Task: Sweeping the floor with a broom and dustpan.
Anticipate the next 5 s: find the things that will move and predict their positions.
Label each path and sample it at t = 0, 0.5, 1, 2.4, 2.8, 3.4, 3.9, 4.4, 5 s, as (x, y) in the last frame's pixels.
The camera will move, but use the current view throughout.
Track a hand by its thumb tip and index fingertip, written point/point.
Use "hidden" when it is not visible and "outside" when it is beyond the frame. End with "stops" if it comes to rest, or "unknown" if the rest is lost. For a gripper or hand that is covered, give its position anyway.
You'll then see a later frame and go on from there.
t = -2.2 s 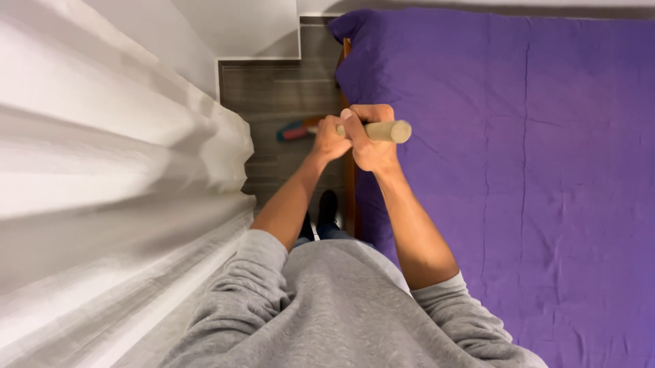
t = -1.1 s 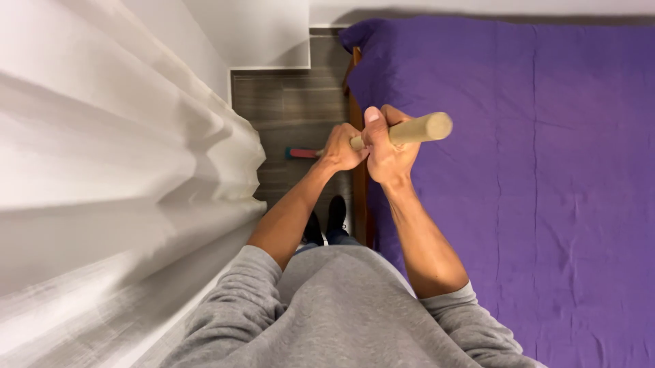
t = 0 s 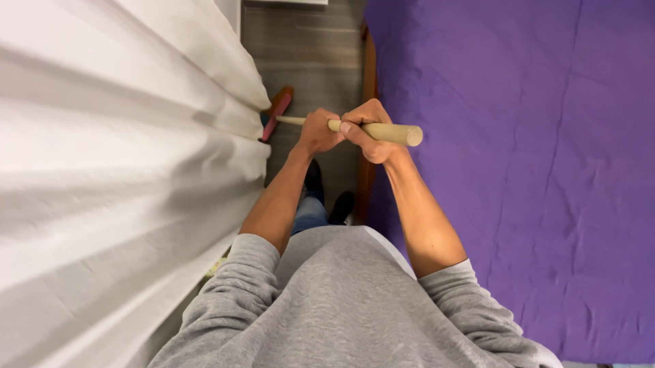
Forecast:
wooden-handled broom with pink head: (334, 126) (392, 159) (372, 146) (378, 235) (319, 251) (325, 272) (371, 325) outside outside
left hand: (346, 131)/(335, 134) (401, 152)/(395, 151) (381, 149)/(376, 140) (388, 226)/(377, 226) (337, 237)/(335, 234) (345, 264)/(341, 252) (385, 301)/(379, 298) (380, 348)/(372, 340) outside
right hand: (343, 128)/(363, 140) (410, 166)/(423, 186) (376, 161)/(376, 173) (408, 238)/(397, 258) (328, 275)/(344, 284) (324, 303)/(347, 312) (376, 366)/outside outside outside

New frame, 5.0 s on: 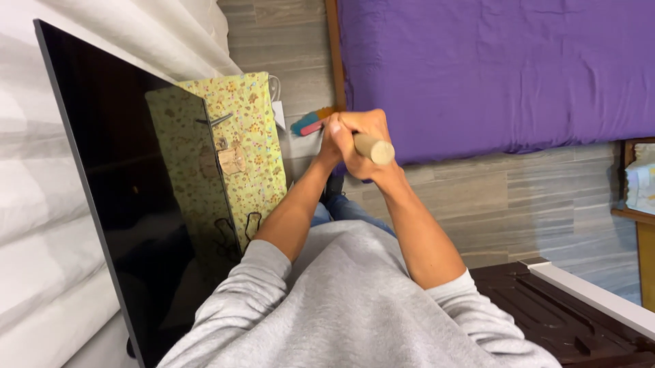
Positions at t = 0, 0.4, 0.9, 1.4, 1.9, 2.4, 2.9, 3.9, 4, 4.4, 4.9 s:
wooden-handled broom with pink head: (358, 141) (360, 144) (391, 146) (393, 212) (403, 251) (441, 274) (447, 280) (502, 337) (495, 331) (540, 331) outside
left hand: (364, 134)/(352, 133) (370, 134)/(359, 130) (388, 143)/(379, 138) (392, 195)/(381, 188) (393, 228)/(383, 225) (423, 250)/(420, 236) (427, 249)/(418, 254) (475, 300)/(463, 304) (472, 295)/(464, 301) (496, 286)/(487, 292) (522, 332)/(515, 339)
right hand: (334, 124)/(341, 139) (335, 145)/(345, 150) (378, 153)/(399, 165) (379, 241)/(407, 242) (397, 288)/(416, 281) (442, 328)/(468, 326) (481, 318)/(487, 308) outside/(548, 356) (545, 367)/(547, 350) outside outside

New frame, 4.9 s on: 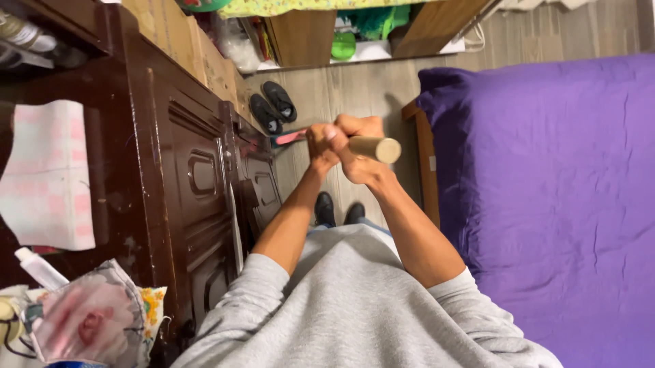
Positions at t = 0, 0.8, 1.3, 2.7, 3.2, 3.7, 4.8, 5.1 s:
wooden-handled broom with pink head: (353, 144) (332, 159) (368, 181) (430, 218) (467, 273) (505, 317) (414, 321) (382, 341)
left hand: (357, 151)/(343, 151) (339, 147)/(329, 149) (369, 173)/(358, 163) (435, 208)/(426, 206) (465, 261)/(457, 251) (496, 288)/(483, 283) (410, 291)/(403, 291) (378, 307)/(375, 308)
right hand: (330, 123)/(347, 144) (324, 158)/(334, 172) (353, 187)/(362, 196) (456, 242)/(457, 255) (504, 302)/(503, 315) (575, 366)/outside outside outside

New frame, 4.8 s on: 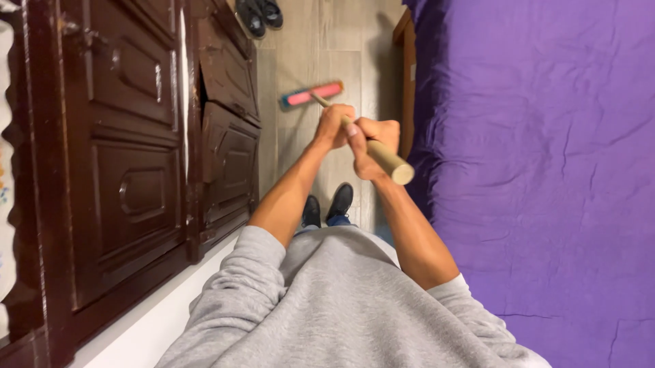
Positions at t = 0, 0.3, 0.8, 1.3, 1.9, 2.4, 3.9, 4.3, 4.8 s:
wooden-handled broom with pink head: (346, 122) (313, 153) (315, 181) (311, 200) (383, 262) (394, 221) (429, 333) outside outside
left hand: (356, 127)/(348, 127) (323, 149)/(320, 151) (336, 176)/(327, 177) (326, 191)/(317, 189) (390, 241)/(386, 244) (397, 215)/(395, 208) (423, 325)/(430, 303) outside outside
right hand: (349, 124)/(357, 142) (310, 162)/(330, 175) (299, 197)/(331, 202) (310, 222)/(329, 228) (402, 300)/(419, 301) (402, 247)/(408, 263) outside outside outside

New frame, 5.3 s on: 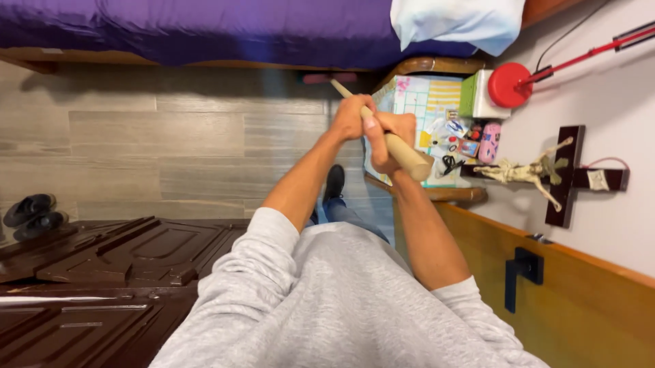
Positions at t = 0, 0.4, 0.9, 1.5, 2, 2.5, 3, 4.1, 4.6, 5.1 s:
wooden-handled broom with pink head: (365, 113) (373, 167) (288, 144) (293, 191) (303, 230) (387, 256) (383, 265) outside outside outside
left hand: (377, 119)/(372, 112) (387, 168)/(379, 170) (303, 135)/(292, 137) (353, 179)/(345, 183) (309, 205)/(298, 206) (384, 234)/(377, 230) (392, 249)/(382, 239) (452, 350)/(445, 342) outside outside/(374, 362)
right hand: (369, 120)/(377, 139) (383, 150)/(388, 179) (287, 170)/(300, 179) (340, 217)/(365, 230) (322, 264)/(339, 265) (384, 302)/(409, 300) (402, 300)/(404, 304) outside outside outside

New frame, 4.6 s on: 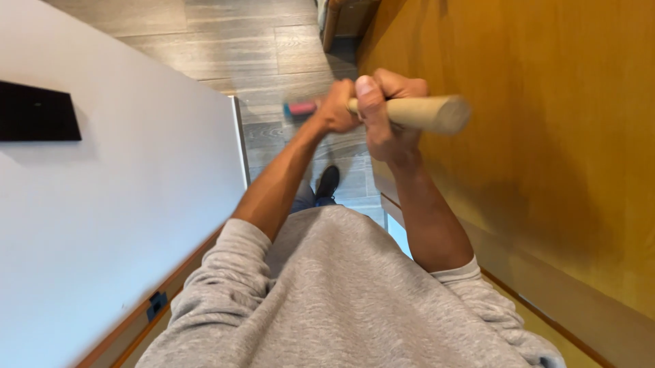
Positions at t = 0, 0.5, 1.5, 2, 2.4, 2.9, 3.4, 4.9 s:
wooden-handled broom with pink head: (353, 106) (296, 133) (300, 163) (340, 222) (366, 252) (365, 277) (386, 351) outside
left hand: (369, 113)/(360, 108) (315, 135)/(303, 131) (316, 155)/(305, 154) (354, 202)/(346, 201) (375, 222)/(365, 222) (376, 249)/(370, 244) (396, 315)/(390, 309) (363, 363)/(354, 357)
right hand: (366, 77)/(376, 116) (285, 144)/(301, 158) (296, 189)/(312, 200) (344, 256)/(362, 260) (384, 297)/(402, 306) (376, 335)/(389, 337) outside outside

